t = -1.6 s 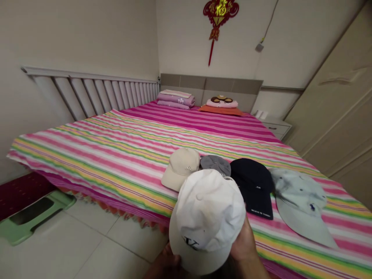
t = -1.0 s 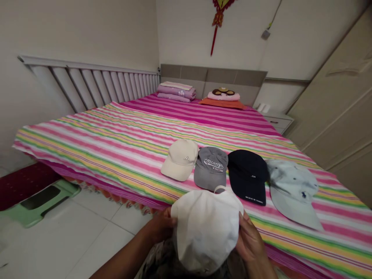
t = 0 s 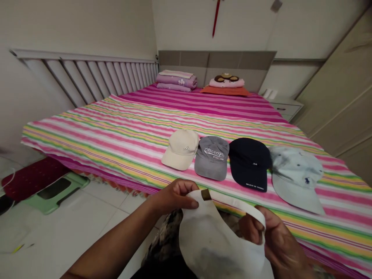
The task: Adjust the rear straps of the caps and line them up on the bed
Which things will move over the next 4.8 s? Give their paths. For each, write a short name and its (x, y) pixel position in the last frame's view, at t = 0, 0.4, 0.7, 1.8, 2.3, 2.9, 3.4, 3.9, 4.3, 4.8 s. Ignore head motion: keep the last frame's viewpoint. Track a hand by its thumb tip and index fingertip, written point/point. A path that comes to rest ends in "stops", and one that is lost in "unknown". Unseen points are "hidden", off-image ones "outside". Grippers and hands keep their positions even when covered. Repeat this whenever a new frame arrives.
white CK cap: (220, 244) (209, 246) (208, 246) (204, 245) stops
left hand: (198, 205)/(198, 200) (210, 201)/(208, 198) (216, 205)/(212, 202) (211, 201)/(210, 190) (210, 204)/(211, 192) (214, 210)/(216, 197) (209, 208)/(208, 195) (204, 204)/(203, 191) (205, 208)/(205, 195) (201, 186)/(204, 201)
right hand: (273, 233)/(261, 231) (265, 211)/(250, 222) (227, 209)/(227, 214) (229, 205)/(235, 228) (224, 202)/(225, 217) (223, 201)/(221, 212) (216, 204)/(220, 216) (217, 201)/(217, 214) (215, 202)/(219, 213) (218, 199)/(221, 214)

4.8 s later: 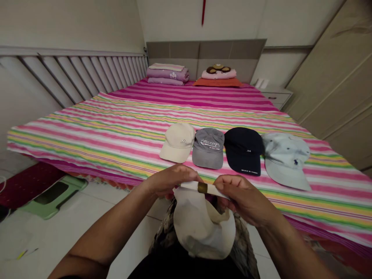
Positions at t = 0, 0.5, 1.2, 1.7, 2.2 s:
white CK cap: (203, 225) (200, 217) (174, 199) (161, 186) (152, 176)
left hand: (199, 173)/(203, 186) (191, 178)/(188, 180) (149, 184)/(161, 182) unknown
right hand: (216, 183)/(219, 196) (222, 188)/(212, 194) (192, 161)/(188, 162) unknown

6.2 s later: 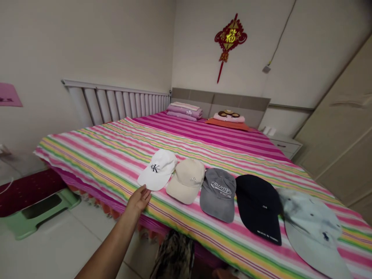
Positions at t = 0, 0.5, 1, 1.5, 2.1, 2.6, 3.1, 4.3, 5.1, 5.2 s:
white CK cap: (158, 169) (174, 179) (222, 248) outside outside outside (187, 256) (149, 194) (165, 173) (165, 173)
beige cap: (187, 181) (187, 181) (187, 181) (187, 181) (187, 181) (187, 181) (187, 181) (194, 175) (192, 232) (195, 242)
left hand: (146, 187)/(144, 186) (169, 215)/(167, 204) unknown

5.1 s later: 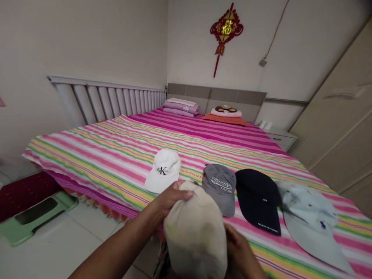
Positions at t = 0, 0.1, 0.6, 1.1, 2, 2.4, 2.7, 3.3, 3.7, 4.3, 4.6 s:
beige cap: (195, 230) (199, 240) (208, 262) (204, 269) (165, 168) (164, 174) stops
gray cap with white lettering: (220, 187) (220, 187) (220, 187) (220, 187) (220, 187) (220, 187) (219, 185) (219, 197) (233, 223) outside outside
left hand: (193, 194)/(197, 191) (202, 211)/(206, 208) (212, 222)/(207, 220) (209, 229)/(200, 231) (161, 129)/(161, 134) (173, 170)/(176, 158) (179, 172)/(180, 163) (199, 175)/(209, 185) (207, 184)/(216, 186) (239, 230)/(238, 228) (242, 234)/(240, 230)

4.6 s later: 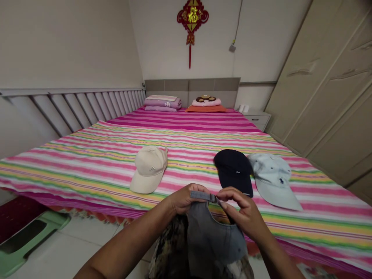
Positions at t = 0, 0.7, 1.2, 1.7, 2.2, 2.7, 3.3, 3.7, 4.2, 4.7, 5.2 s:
gray cap with white lettering: (214, 234) (211, 235) (206, 240) (210, 239) (209, 235) (208, 236) (210, 236) (203, 227) (157, 197) (149, 165) (150, 164)
left hand: (208, 200)/(210, 199) (216, 204)/(214, 204) (215, 202)/(213, 204) (212, 202)/(212, 205) (212, 203)/(209, 203) (211, 202)/(209, 204) (209, 201)/(207, 203) (190, 188)/(189, 190) (140, 165)/(139, 167) (152, 145)/(147, 136) (148, 164)/(147, 155)
right hand: (222, 201)/(219, 198) (222, 199)/(216, 198) (221, 206)/(213, 201) (219, 202)/(213, 193) (230, 194)/(225, 194) (219, 201)/(216, 203) (226, 188)/(222, 192) (216, 193)/(221, 204) (187, 160)/(189, 167) (174, 152)/(172, 154) (234, 195)/(235, 196)

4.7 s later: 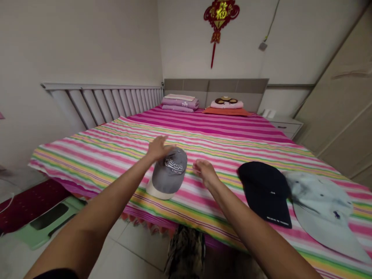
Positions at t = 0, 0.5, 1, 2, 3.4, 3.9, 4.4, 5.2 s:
dark navy cap: (265, 191) (265, 191) (242, 190) outside (171, 174) (167, 168) stops
left hand: (175, 147)/(169, 137) (167, 167)/(166, 156) (209, 177)/(217, 182) (256, 246)/(246, 244) (165, 142)/(166, 144) (160, 134)/(163, 136) (166, 138)/(164, 135) (186, 238)/(193, 233)
right hand: (197, 158)/(195, 160) (267, 220)/(270, 222) (266, 227)/(263, 221) (265, 253)/(267, 258) (203, 139)/(201, 143) (179, 168)/(179, 164) (171, 179)/(180, 166) (347, 244)/(350, 252)

